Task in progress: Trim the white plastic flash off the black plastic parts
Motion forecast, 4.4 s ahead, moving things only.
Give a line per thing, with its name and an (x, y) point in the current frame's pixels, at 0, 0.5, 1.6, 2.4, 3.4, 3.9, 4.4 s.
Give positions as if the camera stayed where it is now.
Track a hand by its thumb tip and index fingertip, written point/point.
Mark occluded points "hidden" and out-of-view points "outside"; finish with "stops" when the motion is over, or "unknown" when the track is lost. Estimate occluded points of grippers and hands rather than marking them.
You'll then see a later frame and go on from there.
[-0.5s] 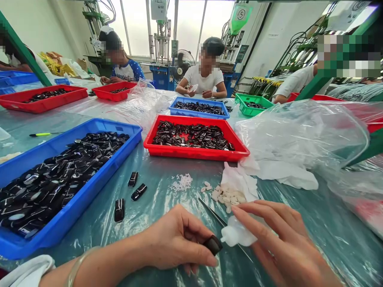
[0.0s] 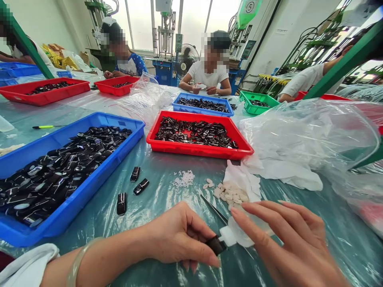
black plastic shell: (216, 246) (214, 244) (217, 247) (217, 246) (213, 229) (217, 237) (218, 241)
translucent squeeze bottle: (241, 230) (240, 231) (238, 228) (239, 227) (241, 213) (239, 220) (240, 223)
left hand: (225, 270)/(220, 261) (225, 265)/(222, 257) (226, 267)/(221, 263) (226, 268)/(222, 264) (219, 249)/(220, 245) (222, 257)/(219, 254) (222, 264)/(217, 259)
right hand: (262, 236)/(236, 216) (264, 278)/(233, 219) (258, 232)/(231, 216) (255, 228)/(231, 216) (249, 211)/(232, 196) (247, 219)/(232, 206) (254, 215)/(231, 212)

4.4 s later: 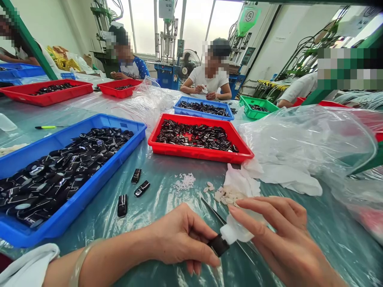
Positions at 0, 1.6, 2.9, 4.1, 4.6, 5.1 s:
black plastic shell: (219, 245) (209, 232) (205, 232) (210, 237) stops
translucent squeeze bottle: (241, 226) (293, 216) stops
small white plastic insert: hidden hidden (228, 222) (222, 226) (221, 228) (216, 230)
left hand: (224, 268)/(218, 263) (211, 242)/(213, 233) (211, 244)/(216, 239) (210, 242)/(221, 243) (210, 248)/(214, 253) (220, 251)/(215, 256)

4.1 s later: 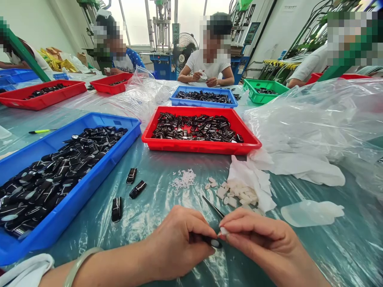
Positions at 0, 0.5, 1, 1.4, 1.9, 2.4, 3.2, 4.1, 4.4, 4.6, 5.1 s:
small white plastic insert: (224, 231) (223, 234) (217, 237) (215, 238) hidden hidden hidden hidden hidden hidden hidden
left hand: (212, 248)/(225, 248) (212, 254)/(217, 260) (223, 260)/(218, 265) (220, 260)/(214, 264) (217, 261)/(206, 267) (217, 266)/(206, 267) (204, 246)/(216, 251) (212, 250)/(214, 258) (213, 251)/(215, 258) (213, 252)/(216, 259) (215, 254)/(221, 262)
right hand: (227, 235)/(223, 235) (229, 238)/(221, 238) (223, 243)/(212, 239) (223, 247)/(207, 240) (220, 249)/(207, 252) (214, 209)/(209, 215) (188, 188)/(190, 180) (216, 234)/(226, 245) (215, 239)/(226, 250) (213, 238)/(215, 240) (214, 247)/(214, 250)

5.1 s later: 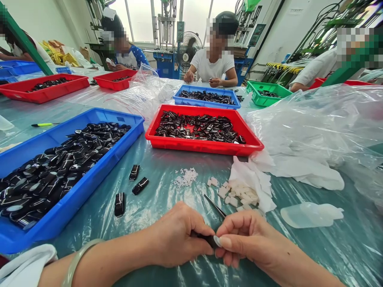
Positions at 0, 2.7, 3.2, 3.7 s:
black plastic shell: (211, 240) (65, 164) hidden hidden
black plastic shell: (120, 204) (120, 204) (119, 202) (155, 222)
left hand: (217, 251)/(222, 258) (63, 161)/(74, 174) (115, 211)/(121, 203) (158, 216)/(151, 212)

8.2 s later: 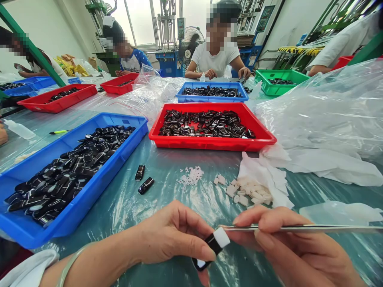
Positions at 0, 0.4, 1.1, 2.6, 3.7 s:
black plastic shell: (206, 252) (200, 241) (208, 241) (211, 250) (210, 251)
metal tweezers: (299, 229) (299, 225) (270, 211) (244, 213) (260, 209)
left hand: (217, 257)/(223, 253) (207, 247)/(216, 238) (220, 233)/(222, 236) (220, 243)/(226, 246) (224, 247)/(224, 246)
right hand: (261, 236)/(263, 238) (254, 228)/(259, 234) (253, 211)/(243, 207) (227, 218)/(230, 221) (246, 210)/(246, 211)

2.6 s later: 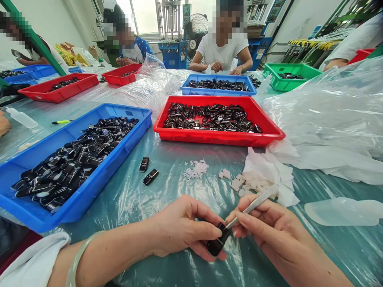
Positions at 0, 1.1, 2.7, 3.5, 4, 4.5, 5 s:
translucent squeeze bottle: (342, 212) (342, 212) (342, 212) (342, 212) (342, 212) (342, 212) (295, 216)
metal tweezers: (253, 206) (269, 202) (235, 223) stops
left hand: (227, 234)/(232, 237) (233, 238)/(230, 236) (235, 266)/(242, 243) (237, 261)/(240, 243) (237, 255)/(240, 241) (233, 258)/(232, 242) (237, 276)/(232, 242)
right hand: (235, 210)/(237, 213) (255, 202)/(254, 204) unknown

